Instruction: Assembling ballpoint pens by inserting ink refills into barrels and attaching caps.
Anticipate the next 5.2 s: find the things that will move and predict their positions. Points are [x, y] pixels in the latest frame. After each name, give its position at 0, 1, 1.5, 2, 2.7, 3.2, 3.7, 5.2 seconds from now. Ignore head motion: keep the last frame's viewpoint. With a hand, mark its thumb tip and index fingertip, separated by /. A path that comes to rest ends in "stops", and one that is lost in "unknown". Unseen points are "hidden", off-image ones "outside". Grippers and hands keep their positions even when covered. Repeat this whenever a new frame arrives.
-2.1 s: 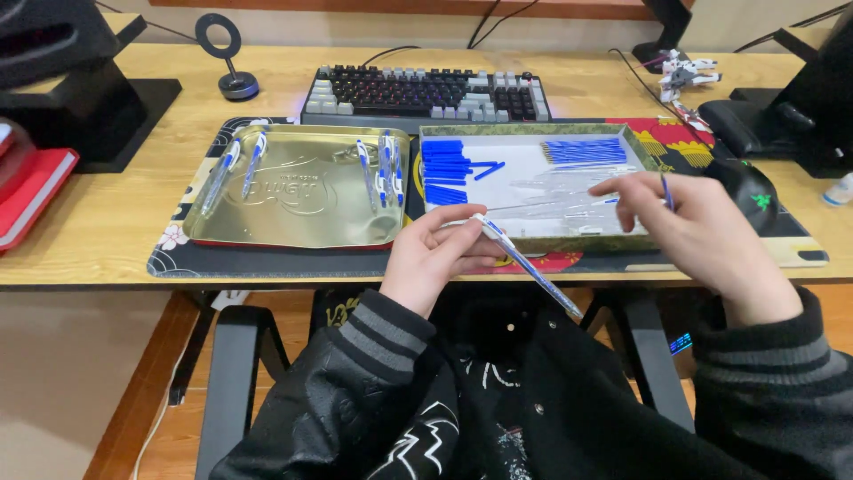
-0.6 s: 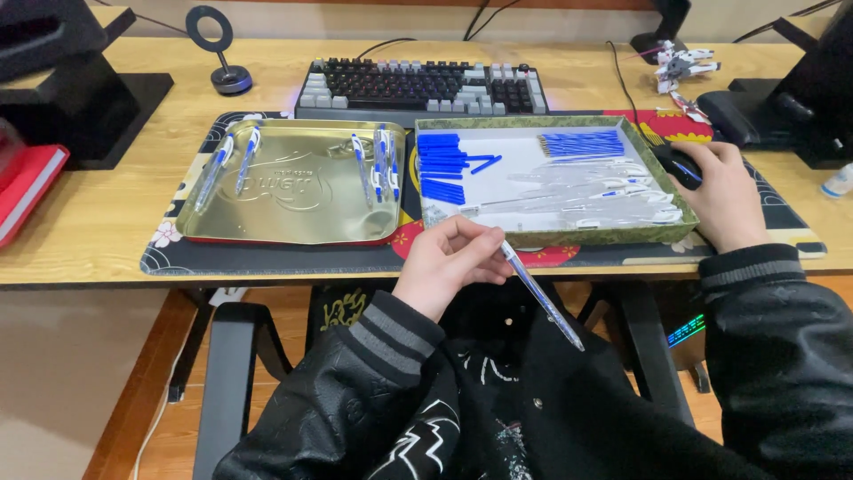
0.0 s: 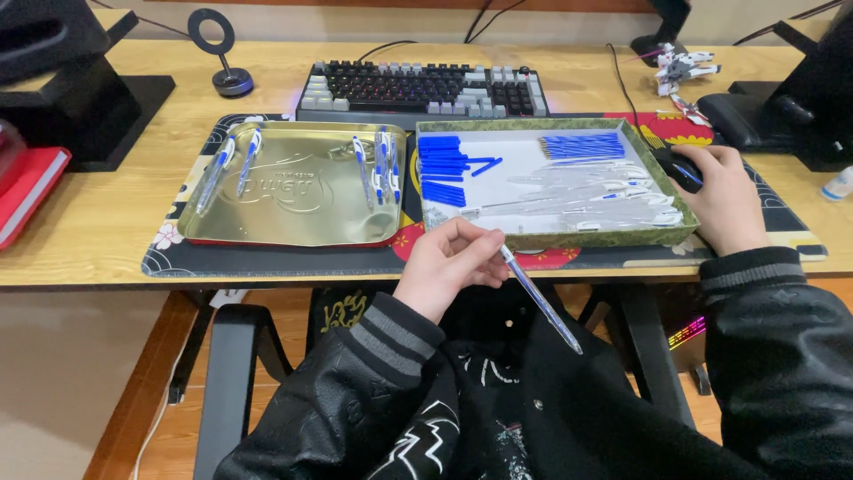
clear pen barrel with white clip: [538, 296] [529, 306] [519, 306] [519, 309] [522, 315] [522, 314] [522, 314] [488, 311]
thin blue ink refill: [688, 175] [688, 174] [691, 174] [702, 183] [687, 176] [683, 175] [683, 176] [707, 171]
black computer mouse: [686, 167] [686, 168] [687, 169] [693, 175] [687, 169] [684, 168] [684, 168] [708, 174]
left hand: [500, 237]/[492, 247] [499, 238]/[500, 243] [499, 240]/[509, 238] [498, 239]/[511, 240] [503, 244]/[516, 243] [503, 244]/[517, 244] [502, 244]/[517, 244] [496, 233]/[499, 246]
right hand: [664, 180]/[676, 150] [665, 180]/[676, 147] [668, 180]/[678, 147] [679, 186]/[695, 157] [667, 179]/[683, 148] [664, 179]/[674, 147] [664, 178]/[675, 145] [692, 178]/[709, 152]

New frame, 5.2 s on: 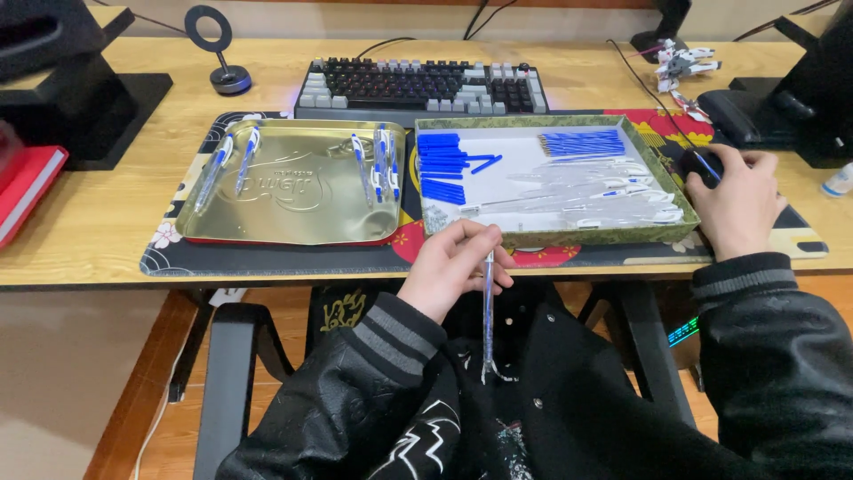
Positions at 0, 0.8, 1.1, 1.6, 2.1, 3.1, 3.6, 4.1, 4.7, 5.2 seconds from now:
clear pen barrel with white clip: [488, 309] [496, 307] [500, 307] [498, 308] [537, 270] [600, 91] [564, 161] [482, 198] [455, 215] [453, 216]
thin blue ink refill: [708, 168] [711, 175] [710, 176] [712, 177] [760, 168] [661, 131] [609, 180] [518, 200] [478, 205] [476, 209]
black computer mouse: [709, 171] [716, 170] [720, 169] [721, 169] [727, 183] stops
thin blue ink refill: hidden hidden hidden hidden hidden [545, 236] [527, 223] [593, 304] [587, 293] [590, 291]
left hand: [496, 231]/[498, 245] [503, 236]/[519, 239] [502, 235]/[521, 241] [507, 243]/[520, 239] [477, 222]/[486, 213] [534, 274]/[548, 274] [523, 260]/[534, 260] [561, 345]/[568, 337] [556, 334]/[565, 328] [555, 333]/[564, 326]
right hand: [692, 175]/[710, 149] [707, 165]/[724, 145] [704, 176]/[728, 149] [707, 176]/[728, 150] [766, 143]/[766, 128] [584, 103]/[576, 113] [538, 161]/[520, 169] [478, 220]/[475, 217] [456, 235]/[459, 239] [448, 239]/[457, 236]

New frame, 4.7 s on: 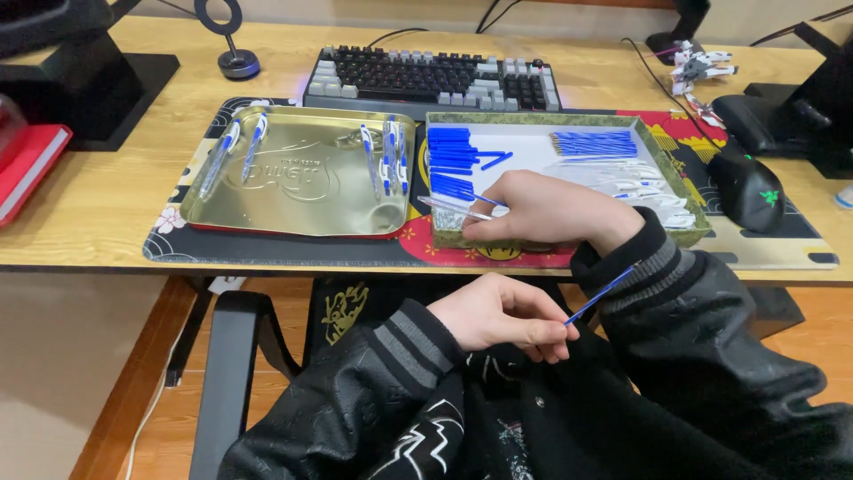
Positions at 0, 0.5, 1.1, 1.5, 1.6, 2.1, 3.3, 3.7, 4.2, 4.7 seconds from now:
clear pen barrel with white clip: [467, 212] [464, 213] [543, 175] [597, 114] [626, 94] [600, 124] [627, 118] [605, 154] [601, 164] [601, 164]
thin blue ink refill: [490, 203] [488, 206] [581, 176] [638, 123] [663, 100] [607, 118] [637, 107] [644, 136] [645, 158] [733, 118]
thin blue ink refill: [598, 296] [601, 295] [515, 214] [569, 153] [599, 124] hidden hidden hidden hidden hidden
left hand: [565, 337]/[574, 331] [565, 336]/[574, 328] [528, 251]/[540, 244] [523, 248]/[529, 223] [521, 251]/[526, 220] [517, 255]/[527, 222] [516, 257]/[534, 233] [517, 259]/[537, 243] [519, 259]/[543, 252] [522, 263]/[547, 260]
right hand: [467, 233]/[469, 237] [458, 236]/[467, 234] [514, 201]/[497, 193] [566, 138]/[559, 140] [591, 110]/[595, 132] [592, 134]/[605, 142] [608, 116]/[604, 104] [603, 161]/[631, 188] [623, 182]/[612, 176] [713, 113]/[720, 145]

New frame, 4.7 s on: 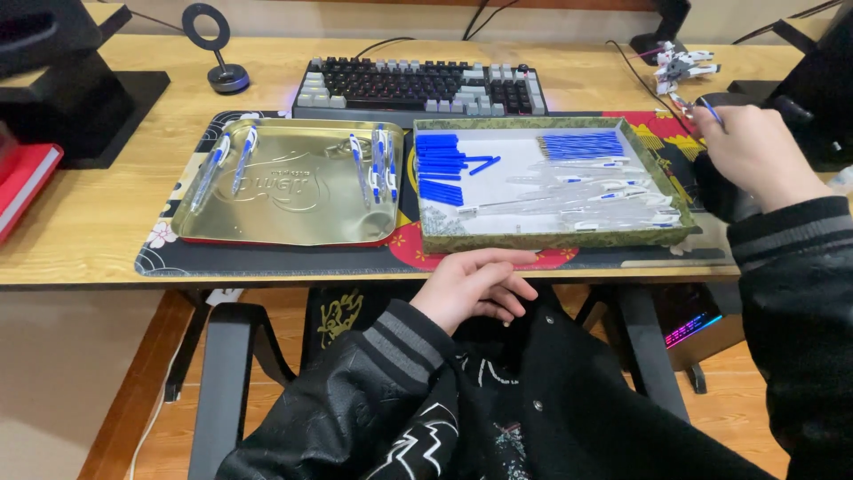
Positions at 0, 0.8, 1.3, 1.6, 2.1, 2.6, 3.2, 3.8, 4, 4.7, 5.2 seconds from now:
thin blue ink refill: [714, 115] [735, 149] [733, 158] [727, 157] [725, 159] [727, 158] [759, 215] [566, 210] [544, 223] [553, 220] [537, 197]
clear pen barrel with white clip: [360, 168] [360, 168] [360, 168] [360, 168] [364, 166] [336, 181] [337, 135] [447, 208] [454, 213] [480, 225] [480, 225]
blue plastic pen plunger: hidden hidden hidden hidden hidden hidden [328, 67] [462, 130] [466, 141] [462, 170] [462, 173]
left hand: [510, 264]/[536, 260] [300, 179]/[296, 163] [317, 184]/[307, 176] [353, 188]/[350, 177] [386, 194]/[382, 182] [335, 195]/[331, 183] [348, 169]/[311, 122] [447, 193]/[454, 168] [456, 193]/[463, 179] [476, 213]/[473, 188] [481, 217]/[475, 195]
right hand: [694, 111]/[703, 142] [717, 130]/[681, 148] [711, 143]/[666, 163] [703, 144]/[661, 168] [702, 144]/[661, 169] [702, 144]/[661, 168] [814, 175]/[751, 179] [543, 182]/[508, 192] [504, 202]/[479, 209] [514, 198]/[481, 204] [521, 194]/[492, 198]

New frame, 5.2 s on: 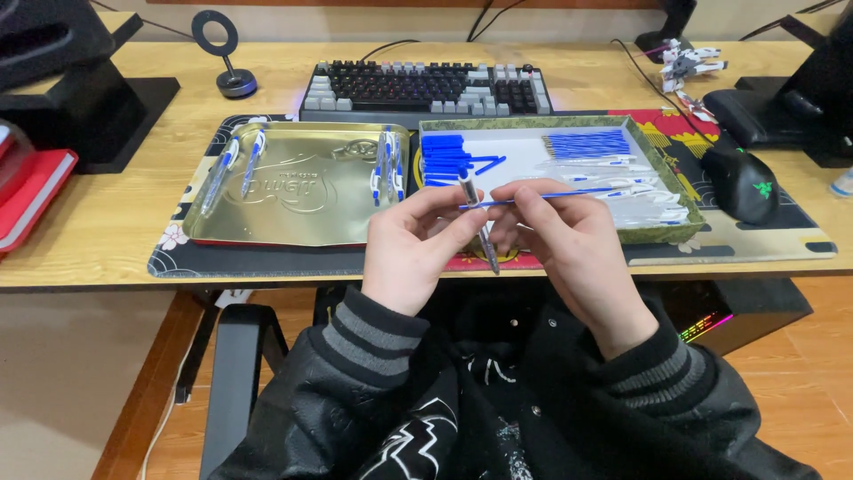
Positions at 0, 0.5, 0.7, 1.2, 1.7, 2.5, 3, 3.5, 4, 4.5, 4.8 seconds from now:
thin blue ink refill: [538, 197] [543, 197] [544, 198] [556, 183] [602, 181] [471, 140] [460, 149] [499, 135] [532, 199] [577, 136] [641, 50]
clear pen barrel with white clip: [481, 225] [491, 234] [493, 236] [492, 255] [497, 263] [504, 278] [508, 280] [489, 271] [480, 225] [510, 151] [559, 83]
blue plastic pen plunger: [464, 175] [475, 177] [477, 179] [512, 194] [534, 203] [470, 159] hidden hidden hidden hidden hidden
thin blue ink refill: hidden hidden hidden hidden hidden hidden hidden hidden hidden [490, 177] [508, 197]
left hand: [483, 218]/[477, 196] [495, 224]/[488, 196] [500, 227]/[492, 198] [510, 240]/[503, 216] [517, 254]/[514, 234] [516, 259]/[523, 249] [516, 261]/[522, 238] [494, 239]/[494, 205] [435, 195]/[438, 178] [471, 216]/[473, 204] [501, 240]/[514, 232]
right hand: [522, 194]/[493, 199] [527, 188]/[499, 204] [530, 187]/[496, 206] [540, 190]/[512, 184] [546, 183]/[534, 181] [469, 160]/[467, 157] [460, 171]/[457, 167] [466, 148]/[459, 163] [499, 208]/[473, 208] [519, 146]/[507, 138] [568, 52]/[564, 62]

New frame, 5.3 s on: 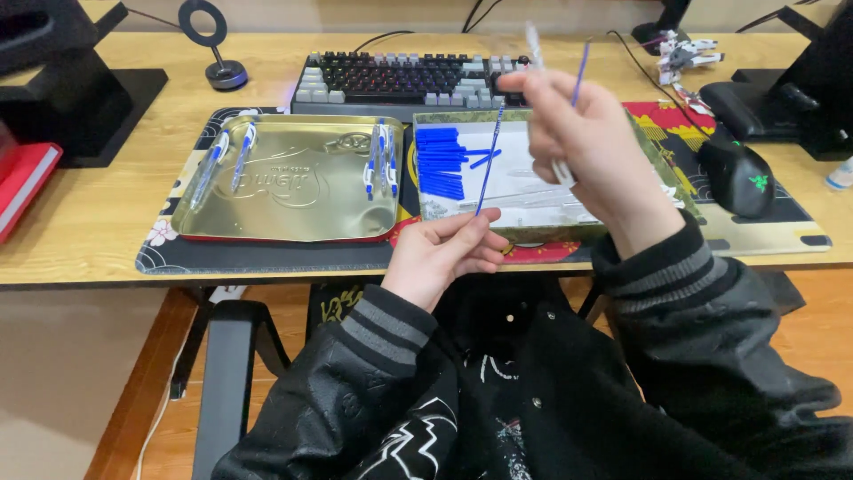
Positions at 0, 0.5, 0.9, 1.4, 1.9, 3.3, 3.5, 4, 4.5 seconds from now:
thin blue ink refill: [577, 91] [553, 96] [472, 179] [475, 193] [536, 111] [597, 125] [611, 144] [636, 163] [643, 167]
clear pen barrel with white clip: [548, 107] [526, 114] [459, 191] [476, 162] [498, 123] [589, 125] [596, 147] [603, 188] [593, 196]
thin blue ink refill: [489, 165] [538, 203] [511, 174] [450, 136] [472, 154] hidden hidden hidden hidden
left hand: [485, 220]/[499, 214] [507, 250]/[521, 245] [491, 227]/[500, 219] [449, 195]/[460, 186] [476, 213]/[484, 199] [473, 217]/[498, 219] [483, 222]/[505, 226] [489, 229]/[511, 233] [490, 229]/[511, 235]
right hand: [537, 78]/[505, 86] [493, 115]/[493, 133] [458, 212]/[455, 210] [451, 219]/[449, 221] [474, 111]/[472, 127] [581, 143]/[586, 140] [585, 154]/[598, 162] [601, 197]/[608, 192] [611, 201]/[618, 200]

